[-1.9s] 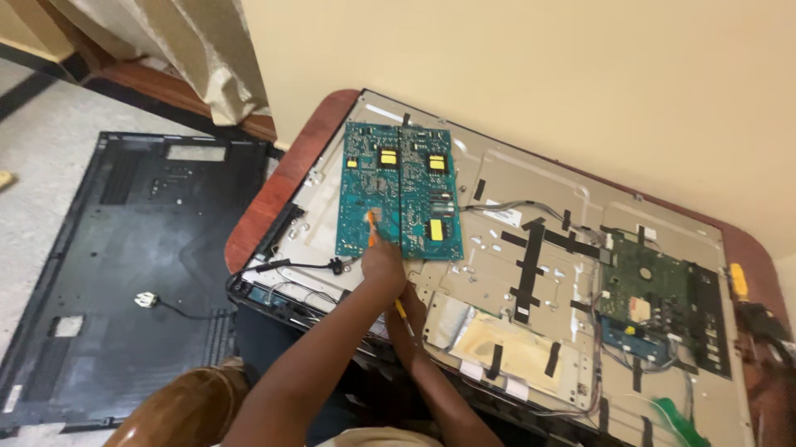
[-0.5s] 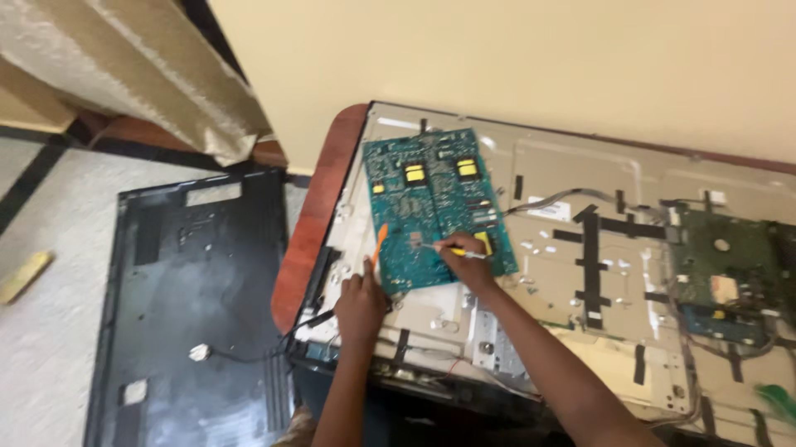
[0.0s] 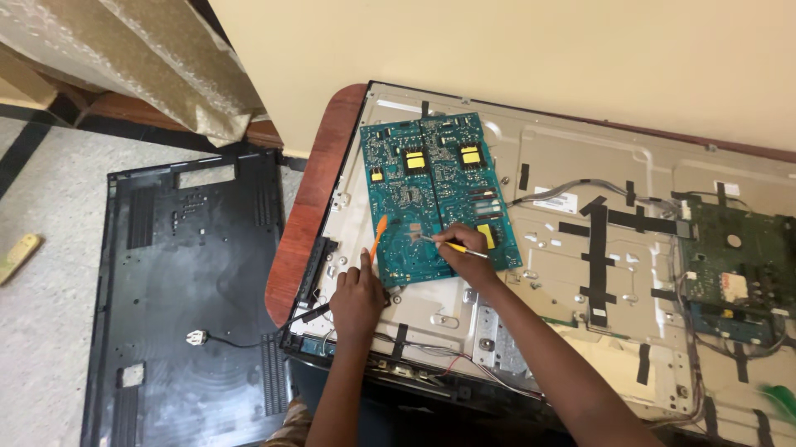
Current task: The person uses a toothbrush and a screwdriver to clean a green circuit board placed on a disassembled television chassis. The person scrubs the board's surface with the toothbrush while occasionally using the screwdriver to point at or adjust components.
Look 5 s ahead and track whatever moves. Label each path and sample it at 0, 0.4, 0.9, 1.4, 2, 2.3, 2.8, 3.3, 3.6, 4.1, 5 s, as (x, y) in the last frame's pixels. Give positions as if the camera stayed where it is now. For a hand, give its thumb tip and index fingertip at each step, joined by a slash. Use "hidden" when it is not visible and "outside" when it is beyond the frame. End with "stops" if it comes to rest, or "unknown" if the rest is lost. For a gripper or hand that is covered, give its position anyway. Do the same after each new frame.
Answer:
right hand: (439, 246)/(436, 243) (439, 247)/(435, 244) (439, 252)/(436, 247) (441, 260)/(434, 252) (439, 258)/(435, 251) (439, 257)/(434, 250) (435, 259)/(431, 252) stops

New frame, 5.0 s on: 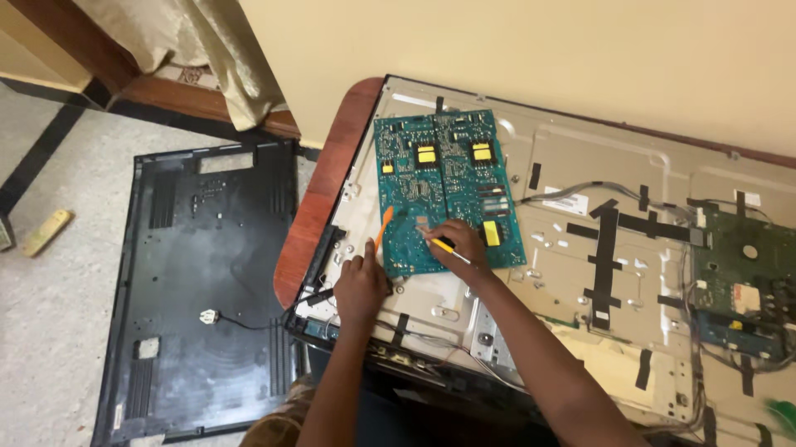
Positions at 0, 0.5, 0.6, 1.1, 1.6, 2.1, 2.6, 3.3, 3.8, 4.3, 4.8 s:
orange toothbrush: (381, 230) (380, 225) (386, 217) (410, 232) (424, 241) (411, 238) (420, 239) (406, 242) (415, 246) (412, 241) (395, 239)
left hand: (373, 262)/(367, 238) (373, 263)/(368, 236) (377, 261)/(373, 230) (412, 270)/(396, 241) (425, 286)/(408, 246) (419, 281)/(399, 249) (416, 273)/(404, 243) (410, 283)/(392, 247) (413, 283)/(400, 250) (406, 277)/(394, 245) (387, 275)/(385, 247)
right hand: (429, 245)/(428, 236) (431, 246)/(429, 237) (431, 244)/(429, 236) (437, 240)/(438, 232) (441, 236)/(441, 230) (440, 237)/(441, 232) (442, 236)/(441, 233) (443, 234)/(443, 231) (442, 236)/(443, 231) (447, 234)/(442, 230) (431, 247)/(432, 242)

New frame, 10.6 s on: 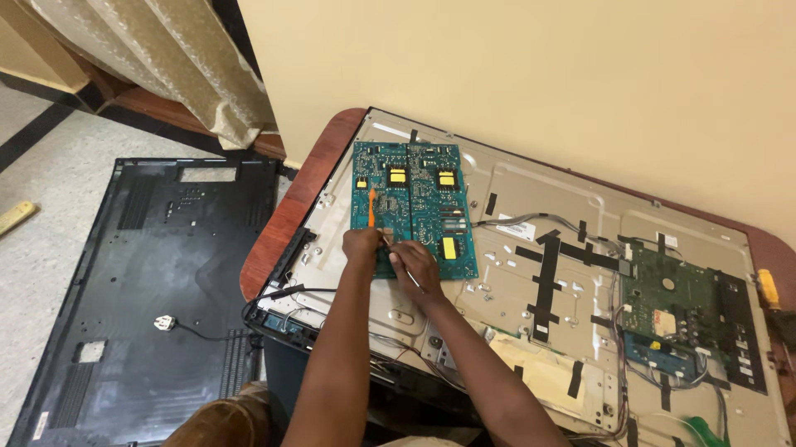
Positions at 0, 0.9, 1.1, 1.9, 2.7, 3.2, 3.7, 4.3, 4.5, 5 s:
orange toothbrush: (372, 214) (371, 212) (370, 210) (367, 208) (347, 235) (354, 234) (362, 233) stops
left hand: (377, 234)/(378, 239) (376, 228)/(375, 235) (377, 227)/(380, 233) (377, 229)/(376, 234) (350, 259)/(335, 251) (345, 259)/(340, 253) (352, 259)/(344, 248) (354, 257)/(348, 252) stops

